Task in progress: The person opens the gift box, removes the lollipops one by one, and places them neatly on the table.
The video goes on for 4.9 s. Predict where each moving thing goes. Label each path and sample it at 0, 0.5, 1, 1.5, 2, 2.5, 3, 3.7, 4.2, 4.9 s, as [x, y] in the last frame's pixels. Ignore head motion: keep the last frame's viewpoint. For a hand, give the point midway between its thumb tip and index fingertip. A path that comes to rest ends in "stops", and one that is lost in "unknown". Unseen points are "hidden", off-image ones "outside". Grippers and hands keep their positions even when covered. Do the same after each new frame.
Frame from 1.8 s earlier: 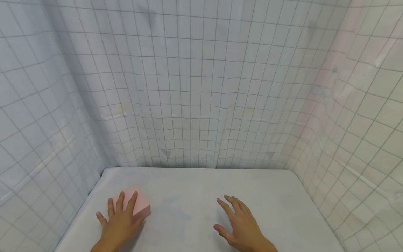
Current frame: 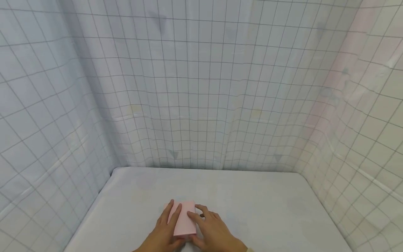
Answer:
pink box lid: [182, 218] [194, 219] [207, 220] [210, 221] [219, 219] [218, 219] [217, 218] [218, 216] [218, 215] [217, 210]
pink gift box base: [183, 223] [195, 225] [207, 225] [210, 227] [219, 224] [219, 224] [218, 223] [218, 219] stops
left hand: [178, 222] [188, 222] [195, 223] [193, 223] [201, 222] [202, 223] [202, 221] [202, 221] [201, 219] [201, 213]
right hand: [181, 224] [193, 226] [207, 229] [211, 225] [219, 222] [222, 222] [220, 220] [220, 218] [220, 216] [220, 210]

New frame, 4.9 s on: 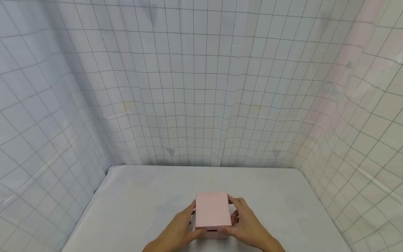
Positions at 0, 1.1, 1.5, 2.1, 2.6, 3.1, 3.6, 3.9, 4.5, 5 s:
pink box lid: [212, 209] [183, 198] [171, 199] [163, 205] [162, 211] stops
left hand: [196, 213] [165, 196] [155, 197] [148, 206] [145, 221] [147, 225] [158, 222] [169, 222] [187, 222] [197, 217]
right hand: [216, 209] [190, 199] [179, 201] [171, 215] [166, 225] [165, 226] [166, 226] [173, 220] [188, 208] [196, 210]

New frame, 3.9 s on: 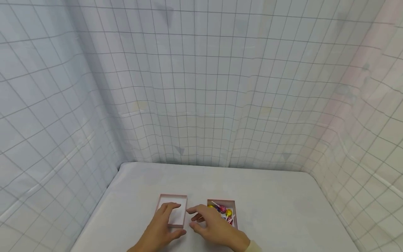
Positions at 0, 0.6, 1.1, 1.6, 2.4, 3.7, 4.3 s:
green lollipop: [212, 215] [212, 215] [212, 215] [212, 215] [211, 216] [212, 213] [214, 201]
left hand: [178, 219] [196, 220] [206, 216] [208, 213] stops
right hand: [182, 217] [196, 206] [204, 208] [205, 212] [204, 217] [203, 216] [204, 202]

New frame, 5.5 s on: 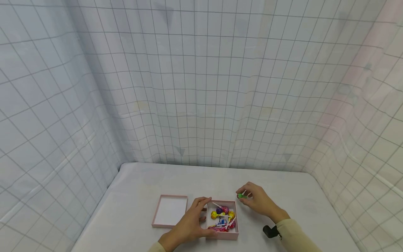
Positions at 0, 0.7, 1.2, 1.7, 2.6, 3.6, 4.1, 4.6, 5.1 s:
yellow lollipop: [214, 215] [214, 215] [214, 215] [214, 215] [214, 215] [214, 221] [215, 216] [219, 213] [223, 207]
right hand: [232, 196] [233, 197] [232, 194] [223, 196] [207, 215] [206, 222] [207, 217] [211, 215] [214, 209]

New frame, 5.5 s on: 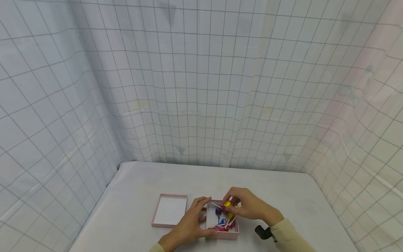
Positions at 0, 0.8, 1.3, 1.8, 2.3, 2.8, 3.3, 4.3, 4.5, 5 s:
yellow lollipop: [228, 204] [238, 200] [242, 200] [242, 202] [242, 202] [241, 201] [241, 202] [244, 202] stops
right hand: [218, 206] [228, 201] [232, 201] [234, 202] [234, 203] [233, 202] [234, 202] [234, 199] [228, 200] [215, 211]

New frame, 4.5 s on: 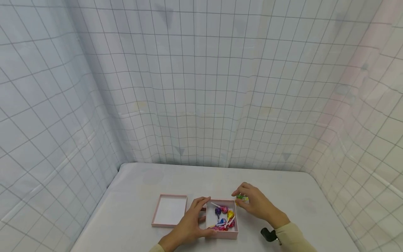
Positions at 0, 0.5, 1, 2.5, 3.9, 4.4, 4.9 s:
purple lollipop: [218, 211] [218, 211] [218, 212] [216, 207] [217, 196] [223, 195] [229, 196]
right hand: [228, 199] [214, 210] [209, 215] [204, 210] [209, 197] [215, 197] [220, 198]

